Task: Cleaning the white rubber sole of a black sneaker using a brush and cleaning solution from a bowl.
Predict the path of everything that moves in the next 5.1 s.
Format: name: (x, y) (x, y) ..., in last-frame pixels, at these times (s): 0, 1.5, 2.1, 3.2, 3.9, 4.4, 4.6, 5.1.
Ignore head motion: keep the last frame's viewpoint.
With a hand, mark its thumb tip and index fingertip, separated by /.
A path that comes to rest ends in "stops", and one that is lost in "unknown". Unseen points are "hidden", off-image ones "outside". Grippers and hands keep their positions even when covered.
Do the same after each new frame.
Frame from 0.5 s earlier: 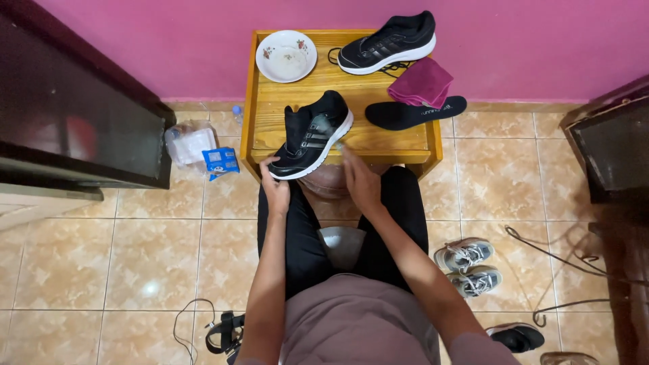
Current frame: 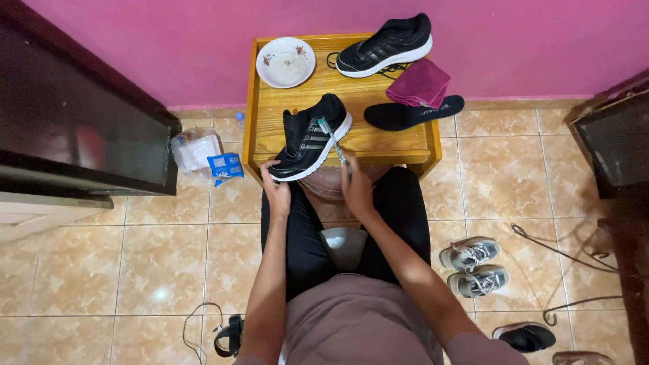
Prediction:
black sneaker with white sole: (310, 140) (320, 153) (326, 176) (348, 168) (342, 177) (339, 180) (334, 185) (332, 191)
toothbrush with teal head: (335, 145) (364, 157) (392, 153) (434, 151) (427, 177) (416, 181) (406, 187) (401, 187)
left hand: (284, 182)/(278, 160) (289, 139)/(296, 127) (294, 167)/(320, 163) (323, 153)/(320, 150) (317, 135)/(322, 141) (317, 157)/(317, 158) (316, 159)/(309, 164) (314, 170)/(306, 166)
right hand: (339, 166)/(338, 155) (333, 186)/(348, 184) (364, 163)/(360, 153) (355, 172)/(399, 154) (343, 197)/(393, 168) (339, 203)/(383, 173) (331, 210)/(378, 178) (329, 213)/(374, 178)

